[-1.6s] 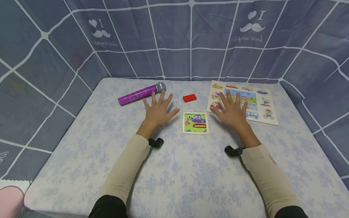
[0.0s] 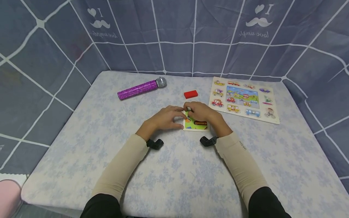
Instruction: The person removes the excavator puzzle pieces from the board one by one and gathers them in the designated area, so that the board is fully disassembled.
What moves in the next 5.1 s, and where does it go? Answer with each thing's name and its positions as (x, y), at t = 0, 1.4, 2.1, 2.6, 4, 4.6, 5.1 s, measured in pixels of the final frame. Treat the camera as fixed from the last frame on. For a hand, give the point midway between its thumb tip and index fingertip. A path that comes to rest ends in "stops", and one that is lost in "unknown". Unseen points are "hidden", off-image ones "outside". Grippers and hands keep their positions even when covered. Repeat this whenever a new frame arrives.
green puzzle piece with excavator arm joint: (188, 114) (188, 114) (189, 114) (190, 112) (202, 108) (225, 122) (225, 121)
right hand: (185, 113) (185, 112) (185, 111) (185, 113) (202, 106) (225, 121) (225, 120)

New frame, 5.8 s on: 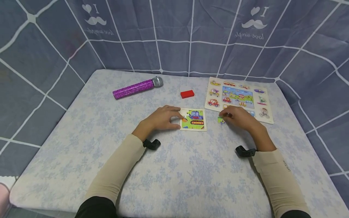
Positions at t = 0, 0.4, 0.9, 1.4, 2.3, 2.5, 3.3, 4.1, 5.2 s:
green puzzle piece with blue cab front: (193, 113) (193, 113) (191, 113) (192, 112) (194, 110) (198, 105) (232, 121) (234, 121) hidden
right hand: (220, 116) (201, 113) (187, 114) (189, 114) (193, 108) (199, 104) (234, 120) (234, 117) (197, 116)

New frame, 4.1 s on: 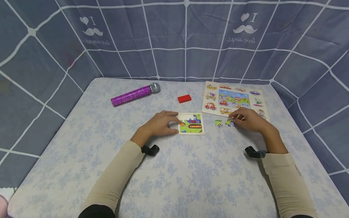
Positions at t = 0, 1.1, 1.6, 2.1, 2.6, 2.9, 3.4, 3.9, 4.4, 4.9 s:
green puzzle piece with blue cab rear: (198, 117) (198, 117) (198, 116) (197, 115) (206, 105) (231, 112) (242, 124) (242, 123) (239, 122) (239, 122)
right hand: (230, 119) (194, 120) (194, 120) (194, 118) (205, 106) (229, 112) (241, 125) (242, 126) (241, 123) (239, 124)

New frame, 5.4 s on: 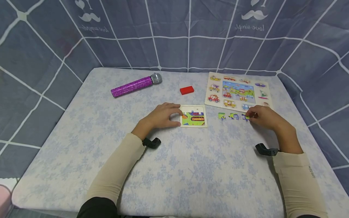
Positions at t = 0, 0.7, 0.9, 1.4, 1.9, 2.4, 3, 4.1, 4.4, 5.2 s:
green puzzle piece with orange bucket: (186, 116) (186, 116) (186, 116) (186, 117) (186, 116) (187, 115) (201, 104) (224, 126) stops
right hand: (247, 119) (209, 113) (189, 114) (186, 116) (187, 116) (188, 115) (202, 105) (227, 126) (227, 126) (224, 121)

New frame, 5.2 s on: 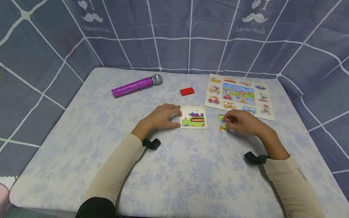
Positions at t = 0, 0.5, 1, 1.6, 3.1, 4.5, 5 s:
purple and red puzzle piece with track front: (194, 117) (194, 117) (193, 117) (194, 116) (236, 129) stops
right hand: (223, 123) (193, 115) (191, 117) (192, 113) (236, 128) (228, 117) (196, 118)

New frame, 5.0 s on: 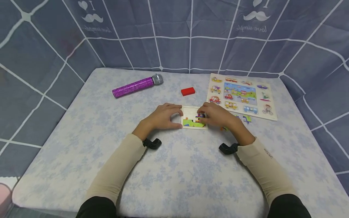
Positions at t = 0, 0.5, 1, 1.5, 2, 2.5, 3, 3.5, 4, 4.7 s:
purple and red puzzle piece with track rear: (200, 117) (201, 117) (201, 116) (202, 116) (202, 115) (206, 109) (246, 125) (248, 129) stops
right hand: (196, 118) (197, 118) (200, 117) (199, 117) (199, 118) (205, 110) (246, 126) (251, 132) (253, 127) (185, 120)

